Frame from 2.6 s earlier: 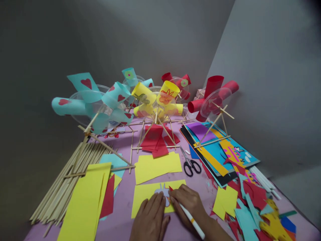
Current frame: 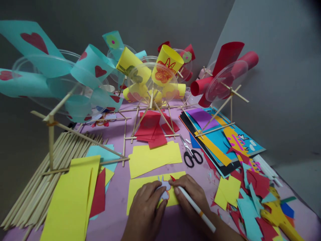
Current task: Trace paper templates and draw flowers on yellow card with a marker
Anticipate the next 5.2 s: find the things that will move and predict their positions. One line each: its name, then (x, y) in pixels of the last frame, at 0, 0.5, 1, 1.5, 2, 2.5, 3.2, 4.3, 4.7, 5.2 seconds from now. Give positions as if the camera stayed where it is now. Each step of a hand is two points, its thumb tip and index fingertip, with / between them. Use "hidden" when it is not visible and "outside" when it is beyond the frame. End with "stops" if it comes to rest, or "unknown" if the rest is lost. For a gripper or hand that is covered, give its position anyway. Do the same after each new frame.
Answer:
white marker with red tip: (193, 204) (192, 203) (194, 214) (193, 215) (200, 207) (197, 207) (192, 205) stops
left hand: (165, 199)/(168, 189) (165, 198)/(169, 189) (166, 198)/(169, 189) (162, 192)/(169, 189) (162, 192)/(169, 189) (162, 194)/(168, 189) (161, 196)/(168, 191) stops
right hand: (178, 188)/(170, 186) (177, 188)/(170, 186) (176, 199)/(170, 205) (175, 196)/(169, 202) (181, 192)/(179, 198) (180, 190)/(175, 191) (178, 189)/(172, 189) stops

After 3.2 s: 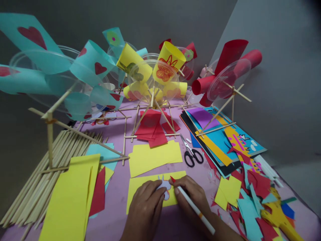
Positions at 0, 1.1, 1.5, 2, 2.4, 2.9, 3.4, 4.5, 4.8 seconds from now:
right hand: (178, 189)/(172, 189) (176, 190)/(171, 190) (177, 189)/(172, 191) (176, 190)/(171, 191) (176, 191)/(171, 191) (176, 190)/(170, 191) (177, 188)/(170, 187) (173, 189)/(168, 194) (172, 188)/(167, 194)

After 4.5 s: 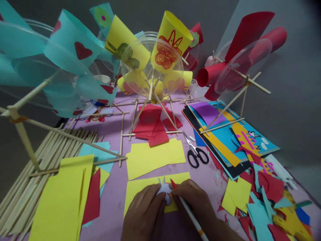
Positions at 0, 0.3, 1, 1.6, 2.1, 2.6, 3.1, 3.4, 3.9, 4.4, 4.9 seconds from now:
white marker with red tip: (191, 214) (190, 214) (190, 214) (191, 214) (187, 214) (187, 214) (189, 217) (189, 219) (194, 214) (186, 218) (184, 215)
left hand: (163, 203)/(165, 195) (162, 205)/(165, 197) (162, 203)/(164, 195) (162, 204)/(165, 195) (161, 202)/(164, 194) (160, 201)/(166, 186) (159, 195)/(167, 184) (161, 194)/(169, 187) (162, 195)/(169, 188) (161, 197)/(168, 188) (156, 206)/(167, 194)
right hand: (175, 195)/(170, 199) (174, 193)/(169, 199) (174, 195)/(169, 200) (175, 196)/(170, 201) (171, 197)/(169, 199) (173, 193)/(169, 201) (171, 195)/(169, 201) (173, 195)/(167, 200) (178, 193)/(172, 193) (170, 197)/(166, 196) (171, 197)/(166, 198)

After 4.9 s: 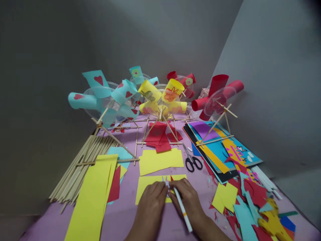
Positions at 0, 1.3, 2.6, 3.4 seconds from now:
white marker with red tip: (181, 204) (179, 173) stops
left hand: (160, 194)/(169, 187) (171, 201)/(171, 191) (171, 203)/(172, 190) (170, 200)/(172, 192)
right hand: (172, 191)/(168, 189) (167, 175)/(169, 182) stops

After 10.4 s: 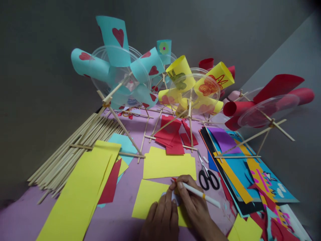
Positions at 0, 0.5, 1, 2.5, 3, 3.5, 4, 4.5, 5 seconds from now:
white marker with red tip: (196, 192) (196, 194) (196, 191) (196, 186) (196, 186) (200, 202) (194, 228) stops
pale lavender butterfly paper template: (169, 197) (169, 197) (169, 197) (171, 199) (172, 199) (172, 199) (175, 202) stops
left hand: (173, 217)/(176, 203) (175, 220)/(177, 202) (175, 218)/(176, 202) (155, 213)/(174, 207) (154, 213)/(174, 206) (156, 212)/(173, 206) (168, 209)/(179, 202) (169, 204)/(177, 198) (165, 208)/(173, 195)
right hand: (178, 183)/(174, 189) (179, 184)/(174, 191) (179, 184)/(177, 193) (181, 181)/(179, 187) (181, 180)/(179, 186) (188, 183)/(182, 185) (184, 209)/(178, 200) (183, 208)/(178, 201) (183, 208)/(179, 203)

